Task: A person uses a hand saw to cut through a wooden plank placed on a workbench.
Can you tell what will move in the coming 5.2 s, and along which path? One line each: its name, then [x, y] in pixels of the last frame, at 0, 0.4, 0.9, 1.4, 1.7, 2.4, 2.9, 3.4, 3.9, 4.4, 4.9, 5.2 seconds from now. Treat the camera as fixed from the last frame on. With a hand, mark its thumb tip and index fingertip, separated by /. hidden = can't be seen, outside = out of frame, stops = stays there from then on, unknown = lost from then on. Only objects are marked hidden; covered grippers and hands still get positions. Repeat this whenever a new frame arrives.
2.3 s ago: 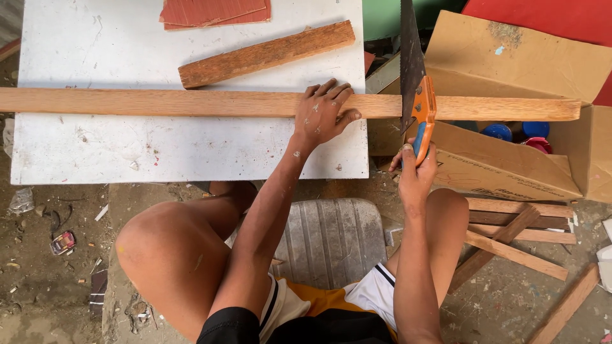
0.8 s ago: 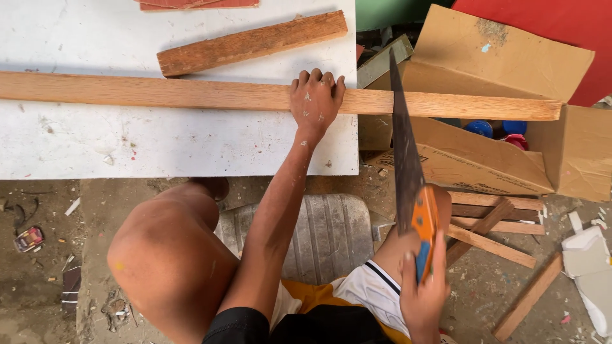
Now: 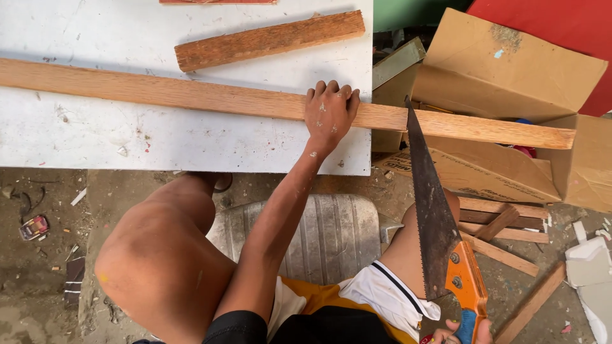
hand saw with orange and blue handle: [429, 208] [433, 218] [419, 107] [422, 85] [418, 164] [422, 104] [413, 201] [419, 104] [418, 222] [422, 98] [416, 195] [420, 97]

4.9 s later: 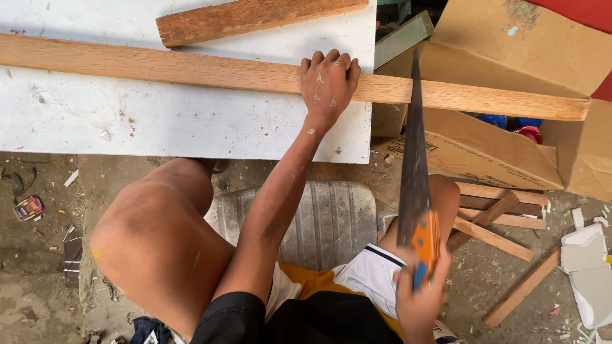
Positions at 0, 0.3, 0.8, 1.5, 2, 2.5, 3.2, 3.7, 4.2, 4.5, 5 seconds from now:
hand saw with orange and blue handle: [415, 183] [424, 78] [417, 204] [429, 55] [424, 53] [424, 87] [425, 89] [421, 57] stops
right hand: [411, 261]/[440, 238] [408, 156]/[440, 130] [414, 283]/[445, 263] [429, 122]/[458, 80] [436, 89]/[457, 40] [425, 126]/[448, 86] [425, 136]/[449, 101] [441, 71]/[445, 32] [442, 64]/[444, 32] [442, 60]/[447, 32] [433, 28]/[444, 36]

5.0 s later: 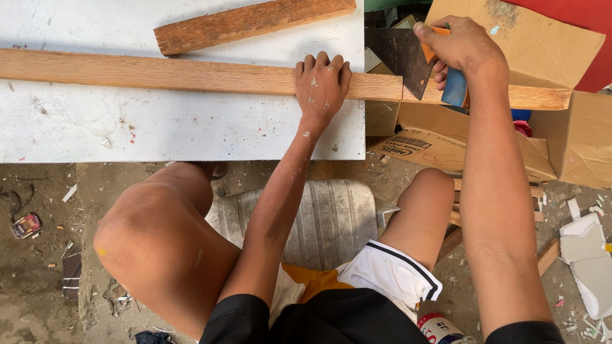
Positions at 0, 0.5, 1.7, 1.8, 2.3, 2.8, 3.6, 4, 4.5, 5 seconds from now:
right hand: [418, 24]/[430, 33] [441, 0]/[434, 34] [424, 14]/[430, 41] [424, 14]/[429, 40] [425, 14]/[430, 40] [424, 15]/[429, 40] [419, 32]/[427, 37] [421, 32]/[422, 40] [423, 45]/[426, 36] [421, 42]/[427, 38]

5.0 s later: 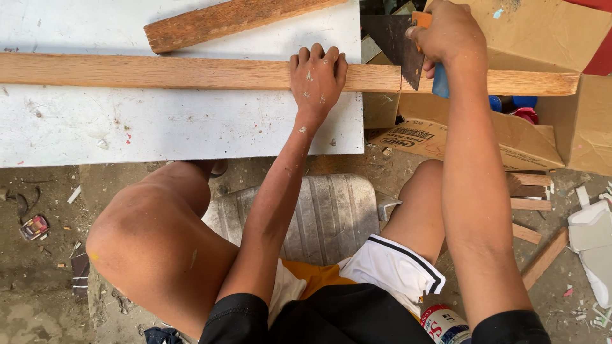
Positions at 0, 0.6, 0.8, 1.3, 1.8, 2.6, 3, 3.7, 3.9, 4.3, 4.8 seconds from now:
hand saw with orange and blue handle: [406, 45] [407, 43] [407, 44] [408, 44] [408, 42] [415, 68] [434, 202] [413, 60] [415, 68] [414, 74] [420, 80]
left hand: [339, 55]/[332, 64] [338, 54]/[332, 64] [338, 54]/[332, 63] [344, 55]/[332, 63] [366, 91]/[334, 63] [367, 95]/[333, 61] [371, 92]/[331, 63] [369, 88]/[330, 64] [370, 88]/[331, 65] [370, 97]/[334, 67] [371, 97]/[334, 69]
right hand: [419, 29]/[425, 24] [418, 27]/[428, 48] [424, 31]/[435, 33] [423, 31]/[420, 10] [423, 51]/[424, 8] [430, 97]/[442, 47] [443, 263]/[470, 223] [413, 104]/[436, 68] [405, 117]/[432, 92] [404, 130]/[430, 101] [393, 140]/[422, 127]

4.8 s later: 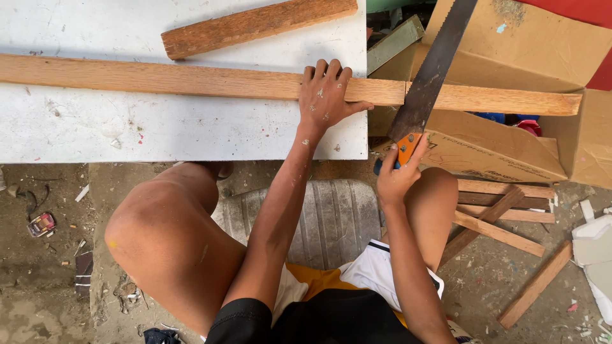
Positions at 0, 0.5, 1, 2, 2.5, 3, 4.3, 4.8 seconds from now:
hand saw with orange and blue handle: [424, 91] [421, 93] [423, 94] [433, 100] [432, 98] stops
long light wooden plank: [284, 86] [284, 86] [284, 86] [288, 75] [292, 74] [291, 78] [291, 86] [292, 86]
left hand: [375, 106]/[341, 78] [376, 104]/[344, 78] [375, 106]/[351, 78] [379, 81]/[335, 81] [376, 81]/[345, 76] [378, 89]/[346, 78] [376, 98]/[346, 83] [377, 99]/[348, 81]
right hand: [396, 148]/[426, 136] [378, 154]/[411, 140] [403, 154]/[424, 139] [410, 156]/[428, 143] [409, 152]/[431, 138] [411, 154]/[433, 140] [412, 151]/[432, 138] [415, 145]/[436, 133]

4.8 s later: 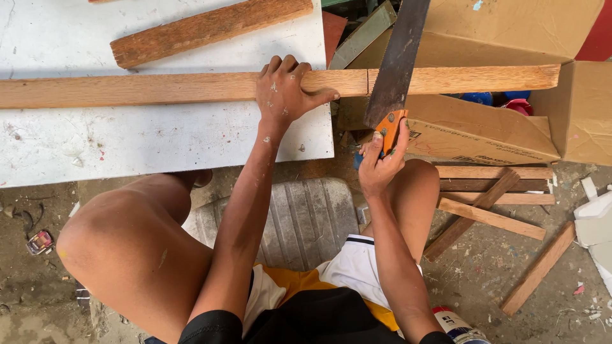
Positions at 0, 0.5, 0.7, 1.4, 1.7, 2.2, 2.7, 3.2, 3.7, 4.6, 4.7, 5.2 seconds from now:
hand saw with orange and blue handle: [391, 81] [385, 81] [386, 80] [382, 82] [373, 86] [391, 198] [369, 53] [389, 176] [371, 93] [368, 43] [368, 42] [395, 195]
right hand: [380, 137]/[401, 122] [375, 138]/[394, 121] [375, 138]/[395, 122] [372, 141]/[390, 126] [371, 162]/[407, 140] [406, 294]/[441, 265] [385, 120]/[398, 100] [406, 275]/[399, 265] [384, 166]/[373, 160] [390, 106]/[373, 115] [388, 109]/[371, 120] [422, 288]/[402, 284]

